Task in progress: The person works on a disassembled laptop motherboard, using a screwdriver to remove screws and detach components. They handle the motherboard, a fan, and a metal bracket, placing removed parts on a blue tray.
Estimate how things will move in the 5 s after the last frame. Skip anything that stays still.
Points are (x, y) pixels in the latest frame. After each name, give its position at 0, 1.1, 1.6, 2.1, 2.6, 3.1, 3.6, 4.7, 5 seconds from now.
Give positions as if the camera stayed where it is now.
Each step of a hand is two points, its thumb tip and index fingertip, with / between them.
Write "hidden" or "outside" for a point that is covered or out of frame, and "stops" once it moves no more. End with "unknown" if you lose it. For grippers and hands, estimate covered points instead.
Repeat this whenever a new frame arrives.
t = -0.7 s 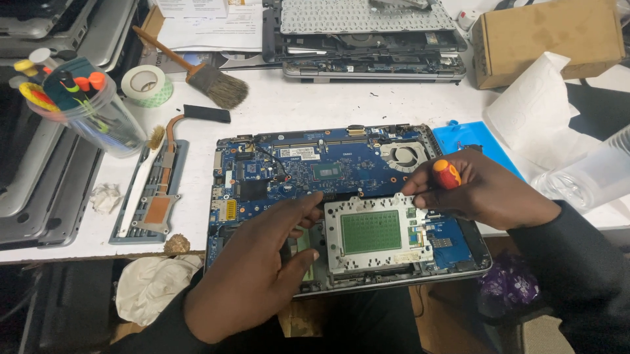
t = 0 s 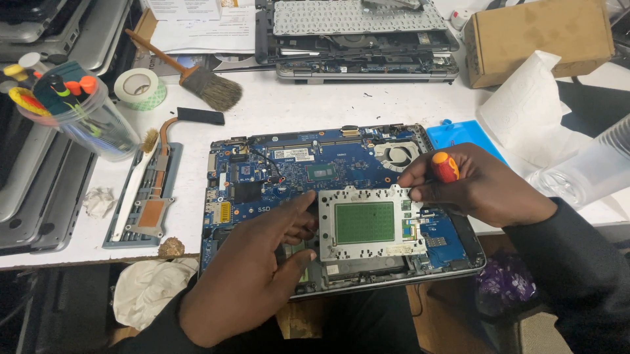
metal touchpad bracket with green board: (371, 224) (366, 242) stops
red and orange screwdriver: (445, 168) (433, 184) (434, 184) (431, 185) (428, 186) (426, 184) (427, 184) (427, 188) (436, 197)
left hand: (311, 255)/(311, 188) (311, 263)/(317, 203) (315, 263)/(316, 202) (312, 264)/(317, 204) (313, 265)/(317, 205) (313, 266)/(313, 204) (314, 267)/(312, 202) (314, 269)/(317, 205) (314, 265)/(320, 208)
right hand: (410, 198)/(401, 189) (401, 212)/(391, 208) (401, 212)/(391, 208) (399, 213)/(389, 210) (398, 213)/(388, 209) (399, 212)/(388, 205) (399, 210)/(386, 203) (397, 209)/(385, 206) (404, 215)/(387, 209)

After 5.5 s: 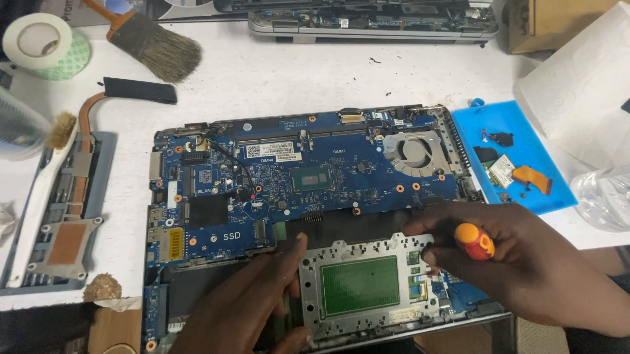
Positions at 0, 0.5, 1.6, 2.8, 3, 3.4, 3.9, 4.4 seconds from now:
red and orange screwdriver: (474, 243) (480, 253) (482, 294) (507, 264) (486, 265) (620, 297) outside outside
left hand: (311, 333)/(300, 233) (312, 334)/(309, 245) (310, 293)/(308, 255) (305, 247)/(297, 266) (305, 243)/(296, 268) (317, 292)/(303, 258) (484, 227)/(505, 178) (463, 115)/(475, 113)
right hand: (427, 256)/(399, 236) (430, 262)/(403, 234) (436, 300)/(403, 225) (469, 265)/(431, 179) (495, 280)/(422, 187) (540, 291)/(499, 224) outside outside

